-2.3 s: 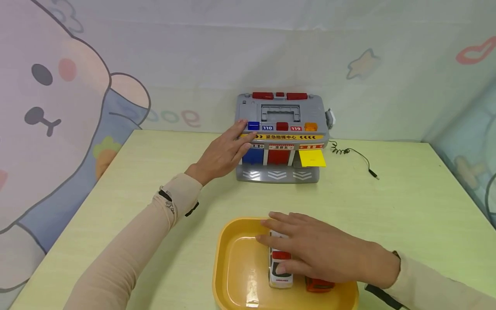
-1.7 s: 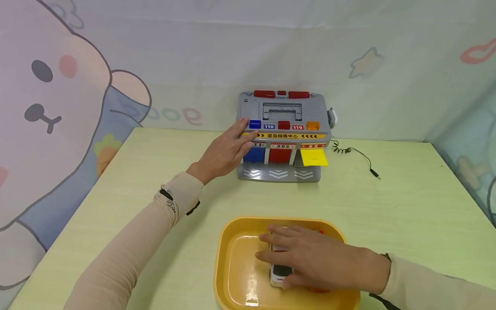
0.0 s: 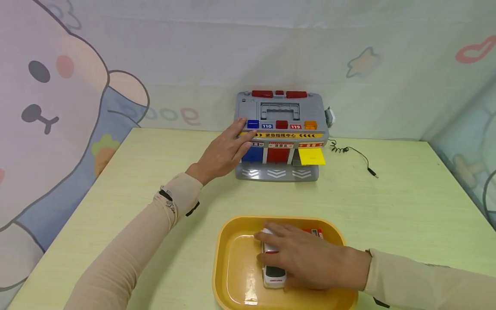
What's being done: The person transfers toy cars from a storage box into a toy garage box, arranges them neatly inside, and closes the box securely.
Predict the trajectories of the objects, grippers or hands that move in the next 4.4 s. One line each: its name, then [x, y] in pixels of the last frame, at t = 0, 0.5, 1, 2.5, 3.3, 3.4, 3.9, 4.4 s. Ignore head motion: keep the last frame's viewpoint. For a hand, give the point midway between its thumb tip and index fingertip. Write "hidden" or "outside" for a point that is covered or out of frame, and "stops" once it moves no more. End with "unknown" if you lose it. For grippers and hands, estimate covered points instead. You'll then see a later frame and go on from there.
white toy ambulance: [274, 257] [272, 260] [271, 259] [273, 259] [272, 253] [272, 250] [274, 243] [281, 216]
right hand: [266, 268] [263, 274] [262, 274] [265, 273] [264, 267] [264, 265] [265, 259] [274, 231]

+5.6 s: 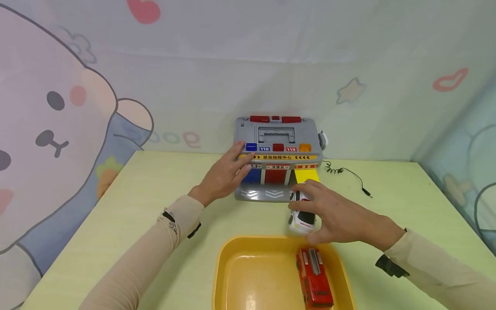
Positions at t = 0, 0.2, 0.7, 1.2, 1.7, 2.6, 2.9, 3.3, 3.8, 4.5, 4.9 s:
white toy ambulance: [302, 209] [304, 211] [313, 212] [321, 215] [323, 212] [311, 207] [307, 205] [303, 202] [301, 197] stops
right hand: [292, 218] [293, 220] [301, 219] [308, 221] [312, 216] [301, 212] [296, 212] [294, 207] [293, 205] [292, 202] [292, 200]

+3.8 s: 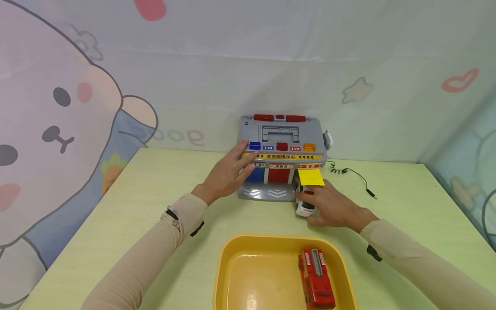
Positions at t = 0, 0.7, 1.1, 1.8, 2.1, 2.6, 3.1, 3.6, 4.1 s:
white toy ambulance: [305, 197] [303, 195] [303, 194] [303, 191] [303, 189] [301, 187] stops
right hand: [296, 204] [295, 202] [296, 200] [297, 201] [297, 198] [297, 194] stops

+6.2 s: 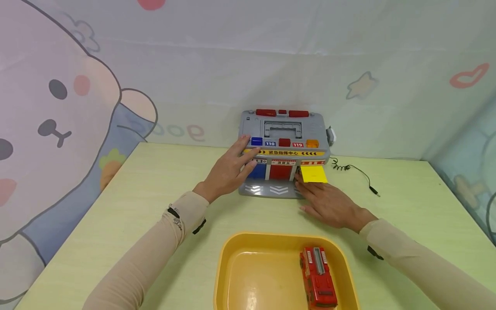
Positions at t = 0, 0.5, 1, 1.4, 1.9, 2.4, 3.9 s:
right hand: [293, 195] [294, 192] [295, 190] [295, 188] [294, 187] [293, 187] [310, 186]

